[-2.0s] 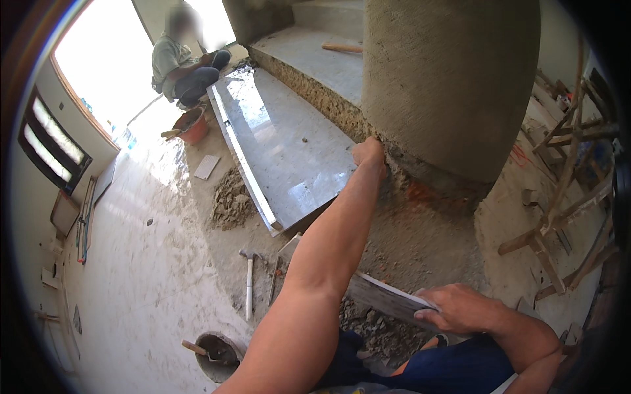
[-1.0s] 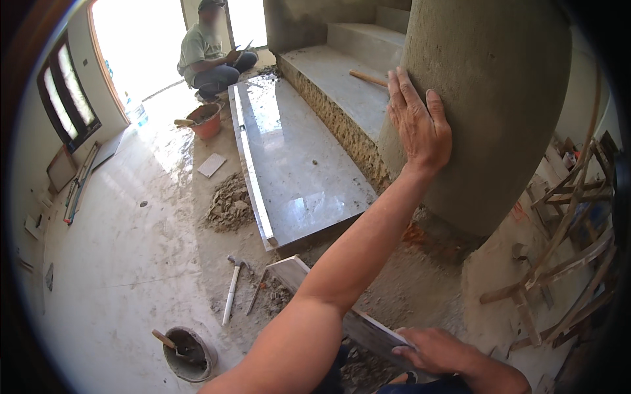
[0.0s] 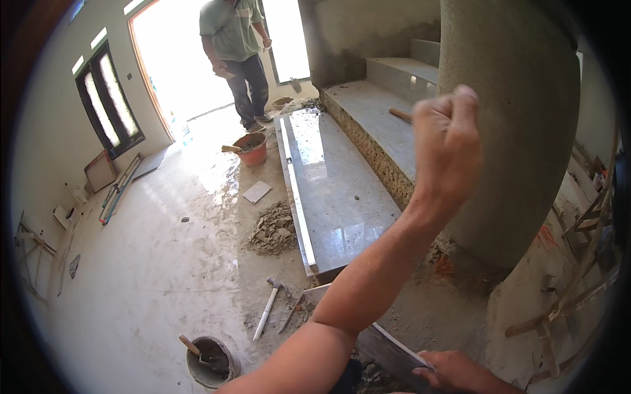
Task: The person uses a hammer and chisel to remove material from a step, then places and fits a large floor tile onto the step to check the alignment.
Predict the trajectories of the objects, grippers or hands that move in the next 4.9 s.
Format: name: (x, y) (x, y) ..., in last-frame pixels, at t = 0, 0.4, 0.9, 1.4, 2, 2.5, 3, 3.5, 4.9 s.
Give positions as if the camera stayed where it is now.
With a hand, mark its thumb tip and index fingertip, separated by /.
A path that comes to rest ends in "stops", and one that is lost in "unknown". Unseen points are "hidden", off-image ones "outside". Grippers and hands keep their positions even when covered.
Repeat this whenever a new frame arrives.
left hand: (437, 77)/(452, 122) (422, 98)/(418, 96) (441, 131)/(421, 121) (441, 132)/(422, 120) (440, 134)/(421, 121) (399, 172)/(395, 173) (399, 209)/(412, 223) (406, 213)/(417, 229) (397, 198)/(415, 218)

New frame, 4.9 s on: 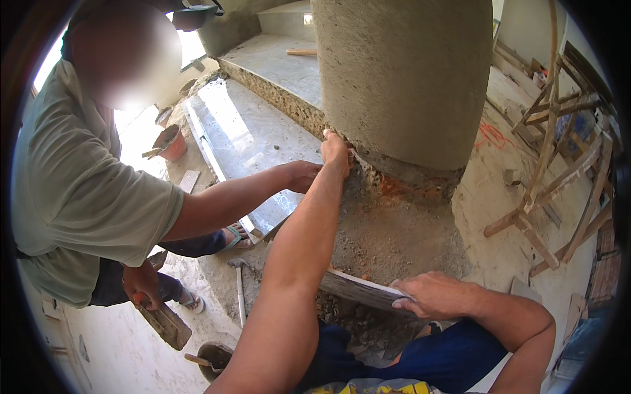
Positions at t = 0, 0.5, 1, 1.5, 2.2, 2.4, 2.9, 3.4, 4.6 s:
left hand: (324, 131)/(350, 145) (327, 128)/(353, 149) (328, 130)/(356, 153) (335, 134)/(356, 155) (398, 186)/(362, 154) (408, 192)/(375, 159) (432, 210)/(403, 171) (446, 209)/(417, 173) (402, 178)/(371, 159)

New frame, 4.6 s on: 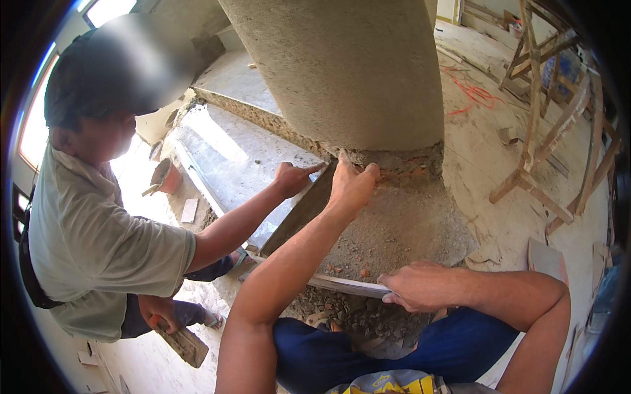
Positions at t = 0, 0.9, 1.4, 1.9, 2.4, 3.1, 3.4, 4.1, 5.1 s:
large cut floor tile with ribbed back: (330, 283) (354, 296) (369, 296) (365, 297) (363, 294) (356, 293) (363, 295) (367, 299) (362, 299)
left hand: (375, 167)/(344, 154) (477, 291)/(453, 281) (476, 292)/(437, 282) (474, 290)/(435, 282) (472, 291)/(439, 282) (472, 294)/(444, 281) (475, 291)/(437, 286) (477, 285)/(441, 276) (478, 287)/(442, 277)
right hand: (388, 301)/(392, 290) (398, 309)/(396, 292) (401, 311)/(400, 290) (399, 309)/(397, 291) (402, 304)/(395, 288) (394, 304)/(386, 295) (404, 311)/(387, 290) (400, 300)/(392, 273) (404, 294)/(389, 268)

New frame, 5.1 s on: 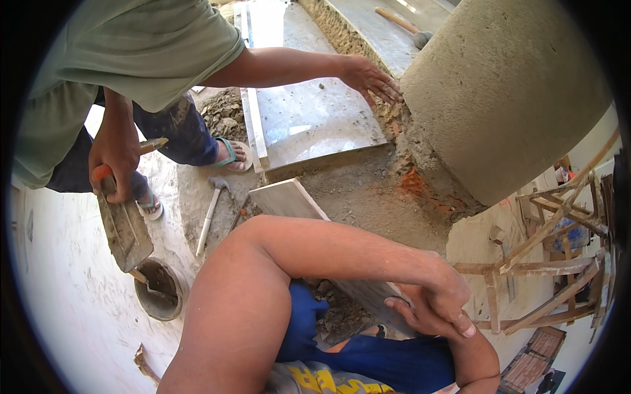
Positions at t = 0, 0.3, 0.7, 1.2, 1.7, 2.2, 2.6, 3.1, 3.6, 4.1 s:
large cut floor tile with ribbed back: (350, 286) (350, 286) (347, 287) (352, 287) (352, 288) (352, 288) (353, 286) (345, 286) (345, 263) (331, 258)
left hand: (469, 332)/(432, 307) (469, 332)/(433, 308) (468, 331)/(432, 306) (464, 326)/(429, 303) (467, 330)/(434, 307) (465, 330)/(433, 309) (463, 330)/(432, 308) (456, 329)/(426, 307) (360, 318)/(349, 310) (327, 327)/(318, 328)
right hand: (394, 303)/(394, 273) (391, 307)/(395, 274) (395, 305)/(395, 273) (391, 305)/(394, 275) (390, 307)/(395, 279) (388, 308)/(392, 277) (390, 306)/(392, 278) (384, 306)/(387, 276) (378, 300)/(386, 296) (375, 298)/(384, 293)

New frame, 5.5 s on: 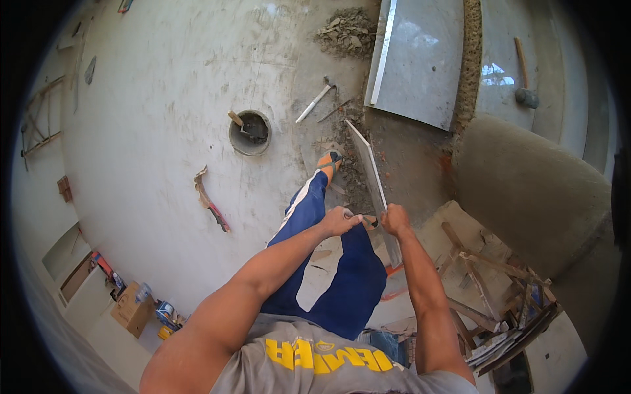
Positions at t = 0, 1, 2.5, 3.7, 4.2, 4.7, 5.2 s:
large cut floor tile with ribbed back: (373, 187) (332, 248) (178, 256) (91, 135) (74, 114) (63, 112) (60, 114)
left hand: (360, 218)/(352, 220) (349, 296)/(345, 270) (166, 280)/(167, 270) (77, 154)/(83, 151) (64, 126)/(69, 123) (54, 124)/(58, 123) (53, 126)/(57, 124)
right hand: (383, 214)/(388, 214) (378, 319)/(390, 300) (209, 204)/(232, 190) (110, 81)/(121, 70) (91, 70)/(100, 63) (75, 73)/(82, 64) (69, 81)/(75, 72)

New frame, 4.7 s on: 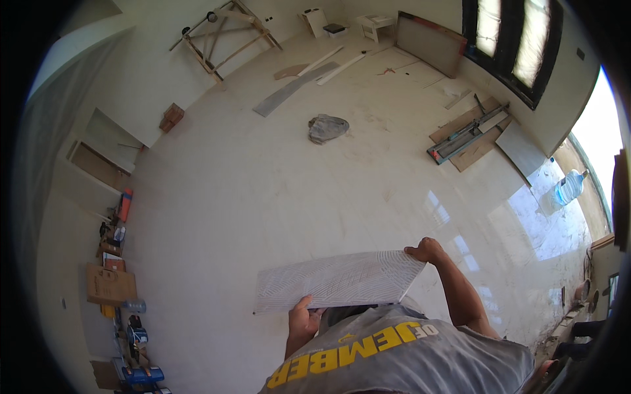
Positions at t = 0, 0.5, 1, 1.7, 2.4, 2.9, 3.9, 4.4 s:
large cut floor tile with ribbed back: (335, 281) (299, 209) (280, 149) (252, 120) (245, 91) (250, 89) (275, 104) (278, 105)
left hand: (315, 300)/(315, 289) (275, 214)/(279, 214) (260, 148)/(263, 151) (237, 116)/(241, 120) (235, 85)/(236, 88) (238, 87)/(241, 90) (266, 106)/(268, 108) (268, 107)/(270, 110)
right hand: (406, 252)/(422, 253) (362, 190)/(381, 197) (335, 136)/(351, 142) (292, 105)/(305, 107) (271, 87)/(280, 94) (269, 84)/(277, 88) (290, 96)/(298, 99) (292, 98)/(299, 101)

